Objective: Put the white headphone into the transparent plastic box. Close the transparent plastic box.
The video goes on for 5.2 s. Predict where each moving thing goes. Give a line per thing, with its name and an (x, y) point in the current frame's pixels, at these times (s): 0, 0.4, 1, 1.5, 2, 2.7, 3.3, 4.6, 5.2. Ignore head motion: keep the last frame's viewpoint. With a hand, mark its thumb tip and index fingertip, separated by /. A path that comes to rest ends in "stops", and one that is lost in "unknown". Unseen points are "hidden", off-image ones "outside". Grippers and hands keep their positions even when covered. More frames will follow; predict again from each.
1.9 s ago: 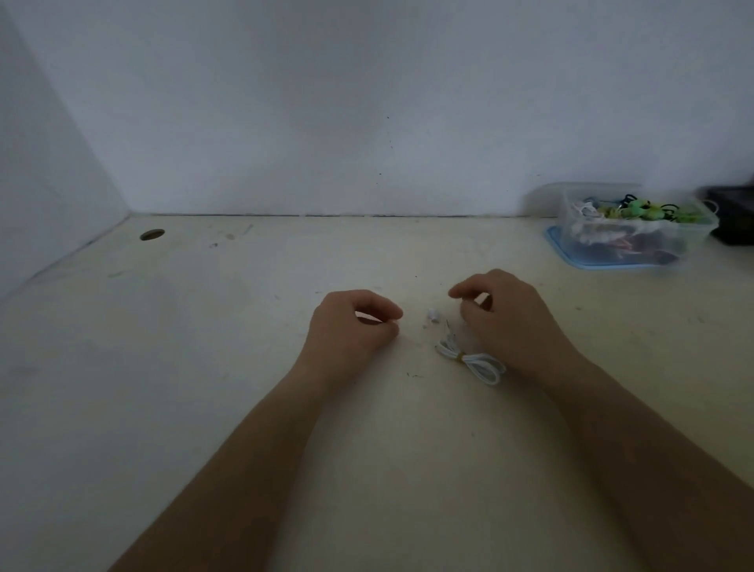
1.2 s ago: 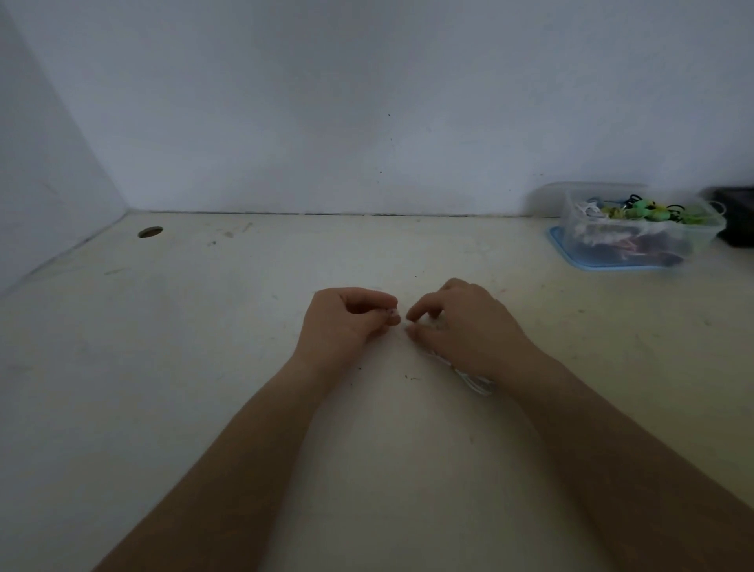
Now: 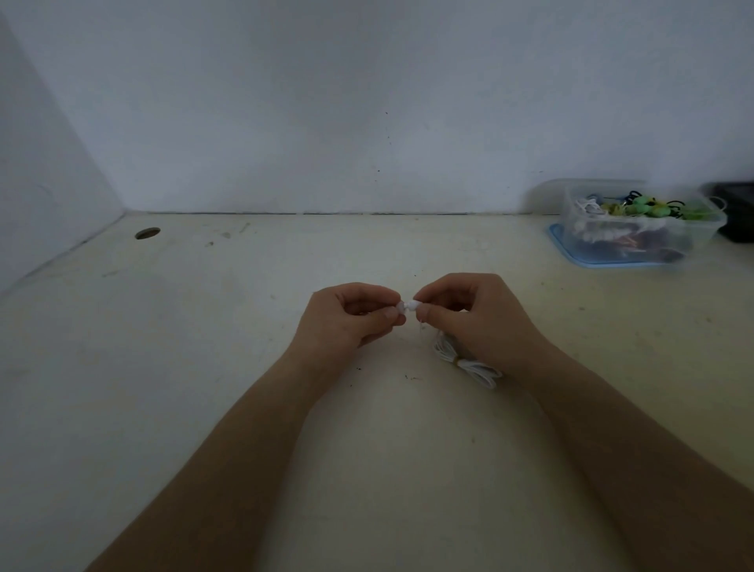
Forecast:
white bundled earphones: (457, 357) (458, 358) (458, 359) (458, 360) (459, 356) (440, 343) (625, 190) (749, 200) (730, 197)
transparent plastic box: (641, 225) (641, 225) (641, 225) (641, 225) (641, 225) (641, 225) (641, 225) (641, 225) (670, 215)
left hand: (396, 314)/(397, 300) (399, 316)/(400, 303) (410, 333)/(411, 322) (407, 338)/(410, 326) (415, 326)/(420, 304) (444, 353)/(447, 323) (603, 194)/(605, 195) (736, 204)/(745, 195) (578, 196)/(573, 208)
right hand: (413, 304)/(414, 301) (412, 306)/(414, 305) (423, 327)/(418, 322) (421, 331)/(418, 324) (422, 321)/(426, 309) (448, 355)/(451, 336) (637, 201)/(632, 190) outside (725, 231)/(704, 221)

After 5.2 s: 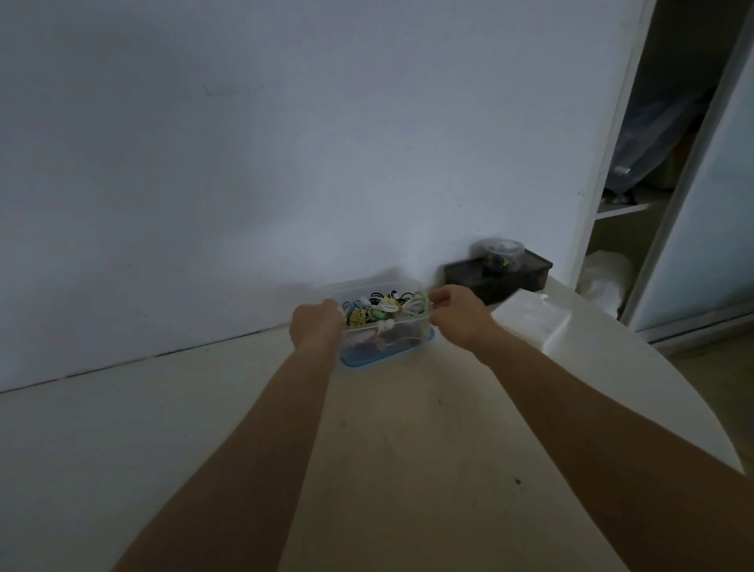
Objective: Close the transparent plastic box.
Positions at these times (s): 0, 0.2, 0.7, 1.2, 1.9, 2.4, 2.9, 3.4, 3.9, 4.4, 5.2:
transparent plastic box: (385, 323) (376, 324) (377, 318) (315, 306) (324, 393) stops
light blue plastic lid: (385, 347) (385, 347) (385, 347) (388, 347) (390, 309) (319, 298) (289, 298) (292, 298) (337, 329) (351, 349) (352, 349)
left hand: (327, 311)/(332, 319) (326, 317)/(327, 314) (346, 303)/(333, 300) (278, 314)/(284, 313) (286, 345)/(295, 349) (268, 332)/(267, 320) (235, 331)/(230, 319) (233, 329)/(226, 315) (287, 336)/(272, 326) (294, 354)/(298, 358) (299, 357)/(289, 355)
right hand: (438, 317)/(427, 310) (435, 324)/(425, 311) (434, 331)/(438, 331) (444, 328)/(445, 335) (448, 296)/(438, 287) (385, 335)/(392, 315) (362, 354)/(351, 364) (315, 375)/(319, 388) (390, 329)/(399, 350) (404, 339)/(421, 357) (400, 335)/(417, 353)

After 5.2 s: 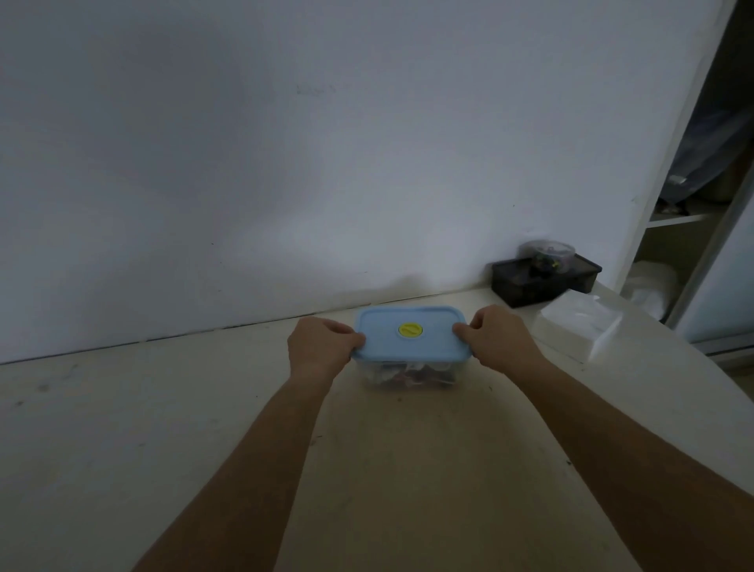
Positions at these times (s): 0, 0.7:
light blue plastic lid: (411, 333) (420, 316)
left hand: (362, 336)/(353, 334) (385, 321)/(382, 313)
right hand: (456, 323)/(471, 341) (460, 297)/(459, 303)

